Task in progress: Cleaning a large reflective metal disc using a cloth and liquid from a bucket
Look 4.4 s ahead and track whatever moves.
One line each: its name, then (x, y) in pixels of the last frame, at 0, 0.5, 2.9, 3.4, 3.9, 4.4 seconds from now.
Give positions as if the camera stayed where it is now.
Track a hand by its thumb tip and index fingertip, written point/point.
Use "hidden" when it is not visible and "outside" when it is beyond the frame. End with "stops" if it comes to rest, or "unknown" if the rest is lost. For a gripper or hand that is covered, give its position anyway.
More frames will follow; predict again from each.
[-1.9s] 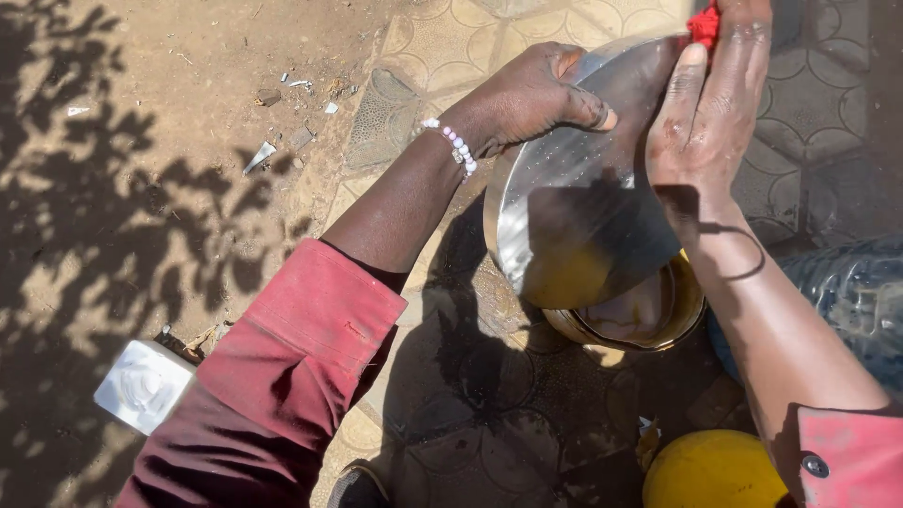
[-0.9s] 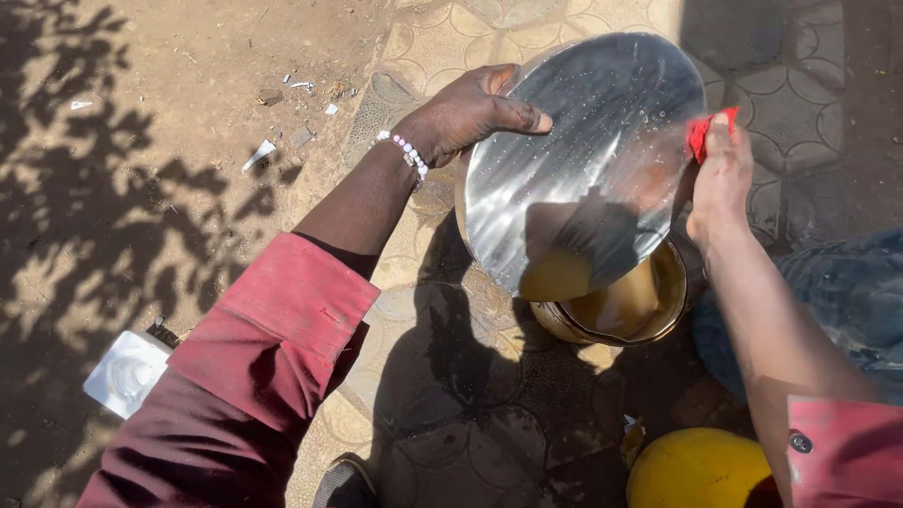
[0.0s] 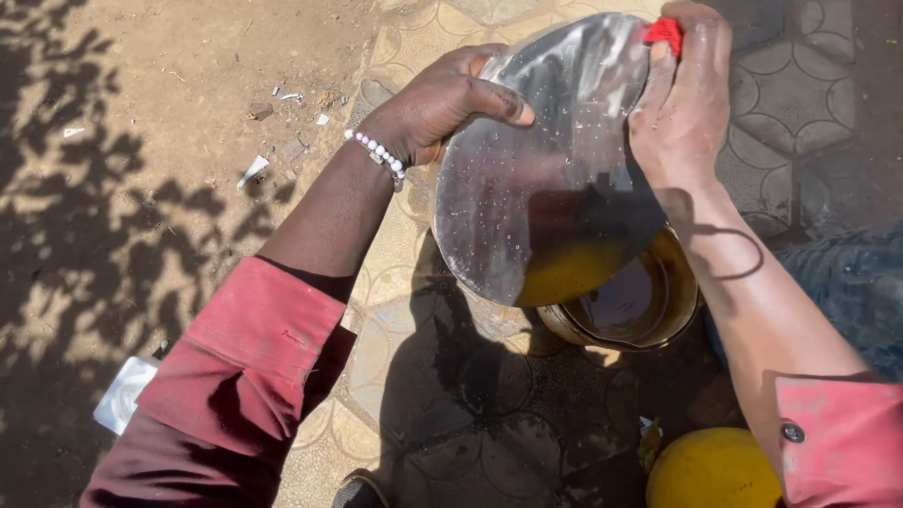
shiny round metal pan: (557, 159) (521, 127) (606, 214) (637, 208) (643, 197) (640, 200)
small red cloth: (663, 35) hidden (604, 279) (666, 188) (677, 138) (777, 75)
left hand: (531, 123)/(520, 95) (500, 99)/(509, 26) (589, 221)/(564, 153) (611, 227)/(624, 177) (607, 233)/(624, 168) (594, 257)/(566, 240)
right hand: (673, 45)/(669, 17) (591, 318)/(600, 323) (630, 254)/(626, 249) (660, 213)/(685, 171) (682, 168)/(704, 99) (778, 114)/(777, 44)

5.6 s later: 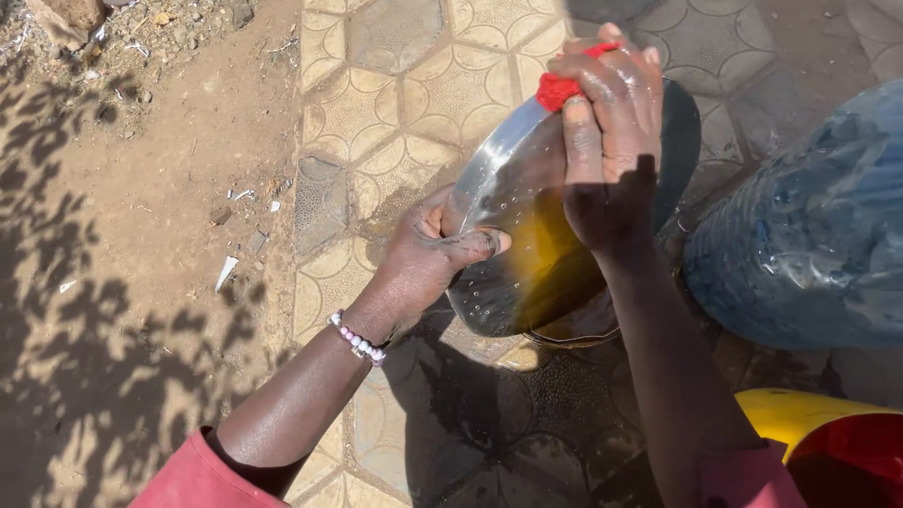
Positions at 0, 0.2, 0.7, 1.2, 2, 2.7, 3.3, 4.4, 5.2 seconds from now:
shiny round metal pan: (564, 205) (564, 203) (562, 209) (531, 205) (443, 204) (448, 199) (445, 197) (447, 196) (461, 192)
small red cloth: (567, 85) (702, 98) (571, 156) (638, 187) (576, 278) (573, 283) (579, 255) (606, 262) (536, 173)
left hand: (507, 242)/(499, 207) (504, 242)/(488, 217) (512, 246)/(495, 222) (504, 256)/(481, 256) (408, 181)/(402, 154) (428, 164)/(401, 145) (422, 156)/(388, 146) (422, 146)/(407, 130) (428, 145)/(400, 127)
right hand: (585, 108)/(557, 74) (702, 112)/(701, 95) (581, 184)/(586, 140) (634, 196)/(638, 163) (574, 239)/(583, 261) (556, 245)/(564, 258) (583, 247)/(584, 225) (622, 224)/(614, 235) (534, 201)/(553, 159)

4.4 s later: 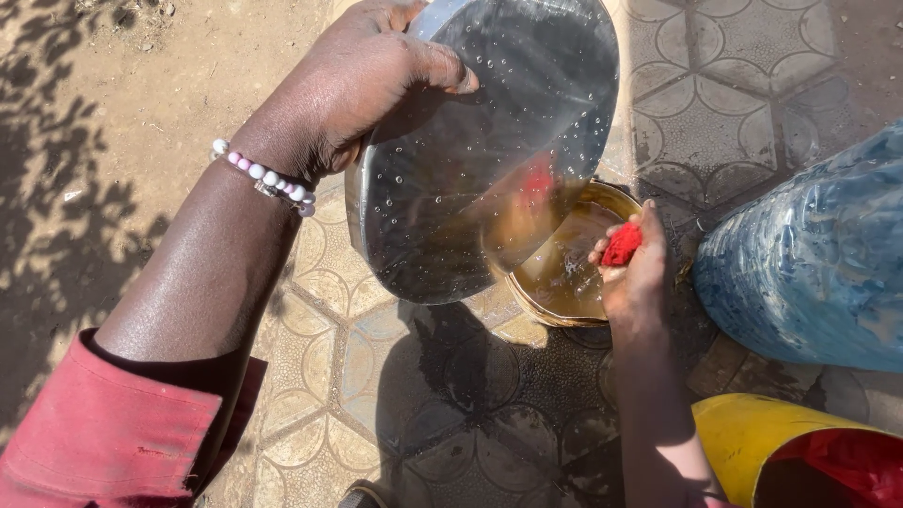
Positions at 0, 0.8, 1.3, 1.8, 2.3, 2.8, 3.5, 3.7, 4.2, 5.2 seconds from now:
shiny round metal pan: (484, 144) (499, 141) (526, 141) (513, 141) (521, 144) (545, 155) (574, 170) (579, 169) (586, 170) (584, 158)
small red cloth: (622, 244) (572, 139) (553, 60) (619, 154) (557, 29) (690, 31) (725, 53) (693, 57) (614, 67) (685, 229)
left hand: (467, 85)/(454, 65) (474, 85)/(449, 60) (513, 107)/(509, 78) (475, 112)/(455, 69) (484, 151)/(495, 102) (488, 166)/(496, 121) (554, 164)/(550, 135) (543, 162)/(549, 130) (544, 169)/(537, 133) (519, 150)/(516, 125)
right hand: (646, 208)/(635, 218) (564, 169)/(593, 127) (580, 83)/(594, 4) (632, 146)/(641, 107) (597, 32)/(597, 72) (756, 64)/(683, 62) outside/(718, 31) (559, 73)/(542, 47) (641, 100)/(641, 19) (708, 199)/(712, 187)

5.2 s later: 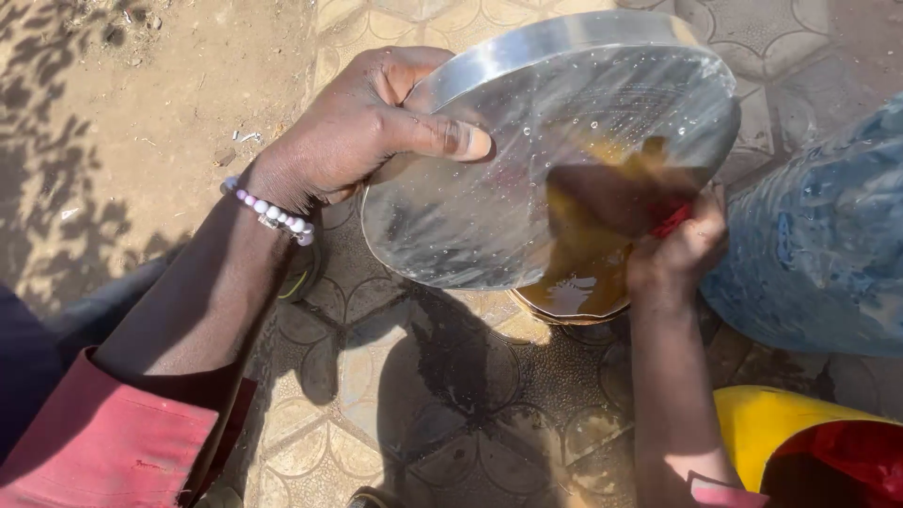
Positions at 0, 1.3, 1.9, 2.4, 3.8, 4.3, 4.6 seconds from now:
shiny round metal pan: (550, 152) (536, 236) (479, 227) (437, 197) (489, 178) (497, 172) (503, 177)
small red cloth: (673, 219) (659, 230) (617, 252) hidden (498, 299) (484, 154) (493, 110)
left hand: (482, 147)/(479, 121) (439, 300)/(462, 314) (356, 202)/(362, 189) (366, 165)/(354, 166) (442, 111)/(454, 30) (471, 75)/(458, 35) (471, 103)/(466, 45)
right hand: (694, 188)/(698, 175) (678, 198)/(651, 207) (599, 270)/(606, 232) (593, 277)/(581, 277) (513, 294)/(529, 315) (482, 149)/(468, 130) (490, 119)/(478, 91)

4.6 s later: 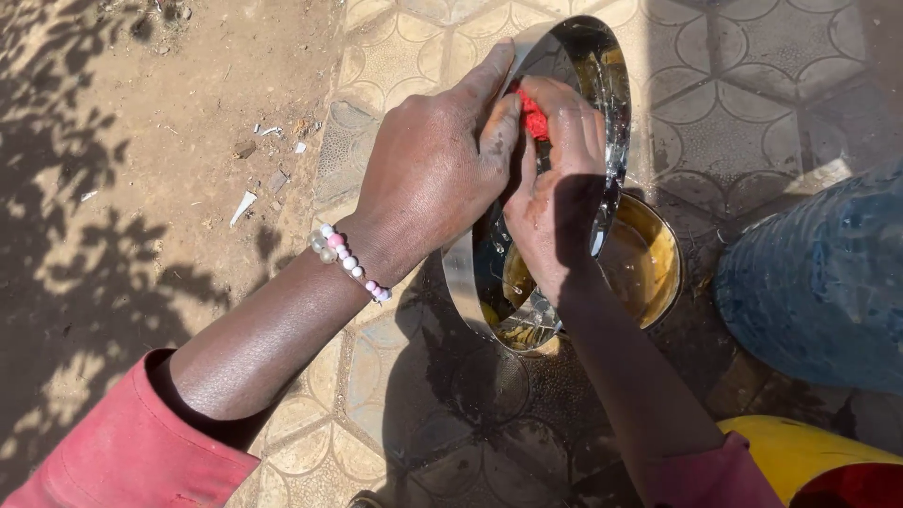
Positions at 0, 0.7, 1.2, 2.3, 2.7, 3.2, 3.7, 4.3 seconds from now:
shiny round metal pan: (536, 183) (521, 194) (523, 186) (528, 180) (527, 173) (544, 174) (555, 170) (550, 178)
small red cloth: (532, 114) (566, 274) hidden hidden (502, 137) (547, 74) (602, 130) (559, 293)
left hand: (511, 106)/(508, 47) (480, 147)/(488, 99) (491, 92)/(466, 116) (446, 68)/(440, 111) (459, 68)/(446, 100) (508, 83)/(473, 102) (533, 91)/(490, 107) (530, 86)/(488, 106)
right hand: (528, 123)/(518, 94) (583, 234)/(585, 231) (562, 301)/(574, 278) (457, 204)/(465, 158) (472, 139)/(471, 113) (533, 76)/(548, 50) (601, 144)/(604, 150) (569, 211)/(582, 218)

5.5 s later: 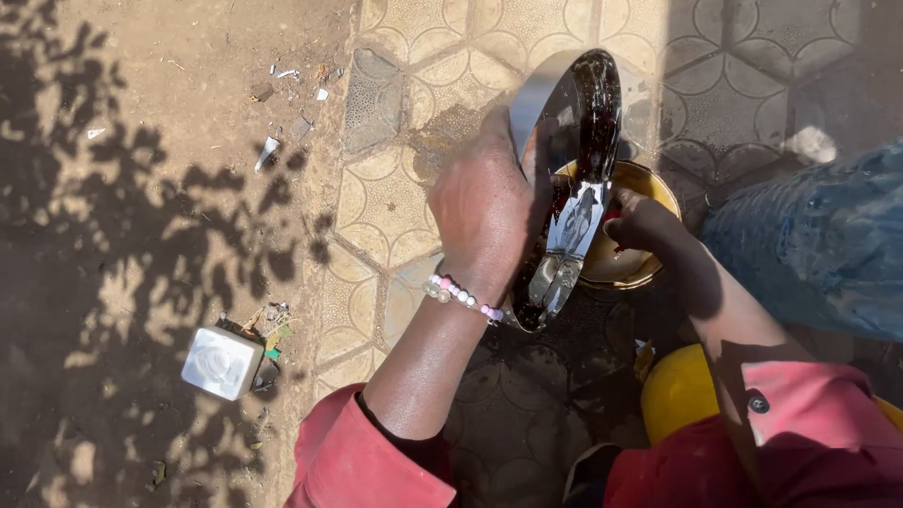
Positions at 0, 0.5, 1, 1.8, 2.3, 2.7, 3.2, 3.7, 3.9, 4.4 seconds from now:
shiny round metal pan: (559, 190) (497, 214) (501, 253) (535, 274) (529, 286) (531, 281) (523, 277) (523, 279) stops
small red cloth: (615, 219) (621, 223) (585, 255) (533, 192) (567, 273) (541, 276) (499, 323) (568, 323) (492, 391) (627, 248)
left hand: (543, 118)/(499, 119) (451, 195)/(437, 206) (440, 284)/(405, 276) (473, 320)/(439, 304) (461, 324)/(423, 314) (454, 316)/(441, 298) (431, 317)/(420, 302) (432, 319)/(434, 299) (425, 317)/(419, 301) (425, 318)/(416, 304)
right hand: (600, 238)/(609, 226) (642, 224)/(643, 212) (596, 256)/(600, 241) (529, 215)/(524, 187) (569, 289)/(571, 266) (546, 298)/(548, 269) (510, 351)/(492, 314) (582, 343)/(580, 329) (505, 406)/(510, 396) (633, 239)/(627, 236)

